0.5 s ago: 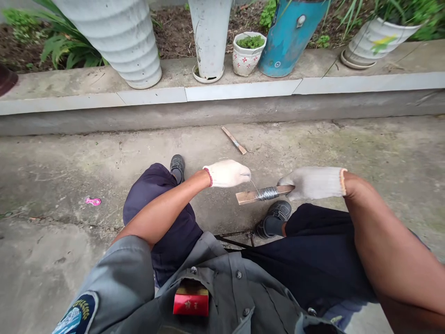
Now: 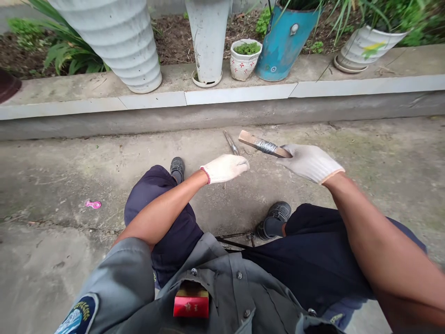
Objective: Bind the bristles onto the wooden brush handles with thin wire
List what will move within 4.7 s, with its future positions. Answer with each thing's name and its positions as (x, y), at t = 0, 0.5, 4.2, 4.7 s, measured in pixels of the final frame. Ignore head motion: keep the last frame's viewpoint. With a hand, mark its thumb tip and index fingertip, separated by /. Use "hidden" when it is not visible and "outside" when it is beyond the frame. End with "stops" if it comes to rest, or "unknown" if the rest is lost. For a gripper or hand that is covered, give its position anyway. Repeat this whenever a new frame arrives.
wooden handle with thick wire winding: (267, 148) (266, 196) hidden hidden
left hand: (248, 166)/(243, 174) (246, 185)/(244, 189) (239, 171)/(240, 174) (238, 174)/(239, 176)
right hand: (277, 159)/(283, 162) (282, 208)/(286, 205) unknown

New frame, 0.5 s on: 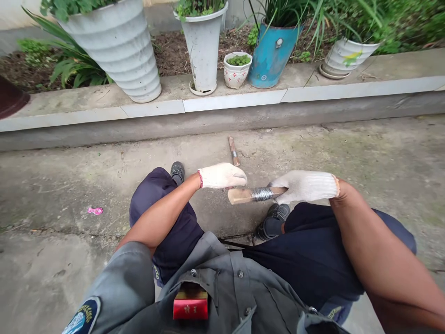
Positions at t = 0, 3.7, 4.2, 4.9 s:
wooden handle with thick wire winding: (262, 194) hidden hidden (269, 140)
wooden stick with thin wire winding: (234, 151) (228, 147) (227, 149) (244, 148)
left hand: (242, 184)/(241, 188) (236, 171)/(237, 175) (235, 175)/(236, 177) (237, 159)/(240, 157)

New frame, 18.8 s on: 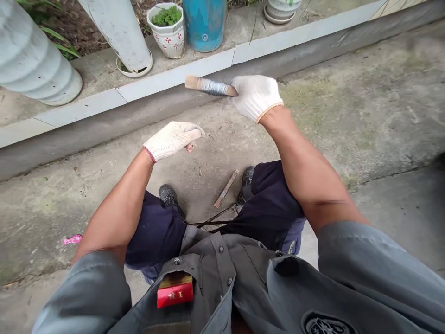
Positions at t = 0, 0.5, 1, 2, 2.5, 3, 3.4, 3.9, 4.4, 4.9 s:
wooden handle with thick wire winding: (216, 88) (210, 129) (220, 125) (218, 145) (224, 103) (213, 127) (226, 108) (205, 118) (225, 135) (209, 105)
left hand: (200, 135)/(204, 139) (195, 135)/(197, 141) (194, 134)/(198, 139) (196, 129)/(198, 135) (208, 137)/(209, 143) (204, 135)/(203, 144) (210, 142)/(210, 150) (211, 136)/(213, 143) (206, 137)/(208, 145) (214, 142)/(214, 149)
right hand: (231, 99)/(236, 98) (226, 136)/(232, 130) (236, 126)/(235, 125) (240, 142)/(242, 140) (245, 109)/(244, 108) (232, 135)/(238, 130) (240, 113)/(243, 112) (225, 132)/(229, 128) (247, 132)/(246, 131) (227, 113)/(229, 113)

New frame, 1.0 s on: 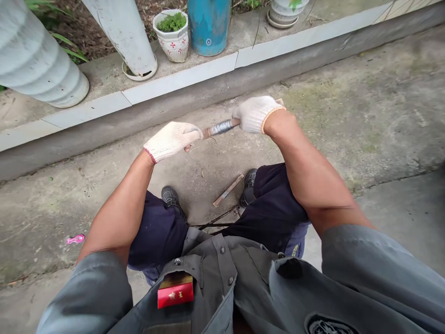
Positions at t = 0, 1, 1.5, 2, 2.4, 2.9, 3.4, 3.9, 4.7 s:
wooden handle with thick wire winding: (222, 127) (221, 147) (227, 105) (216, 129) (229, 111) (208, 121) (228, 137) (213, 107) (209, 111)
left hand: (197, 136)/(201, 141) (199, 132)/(201, 137) (211, 139)/(212, 145) (207, 137)/(206, 145) (213, 144)/(212, 152) (214, 138)/(216, 145) (209, 139)/(210, 147) (217, 144)/(217, 151) (216, 141)/(214, 152)
right hand: (239, 128)/(238, 127) (243, 145)/(245, 142) (248, 111)/(247, 110) (235, 138)/(241, 133) (243, 116)/(246, 115) (228, 135)/(232, 130) (250, 134)/(248, 133) (230, 116)/(232, 115) (226, 123)/(230, 121)

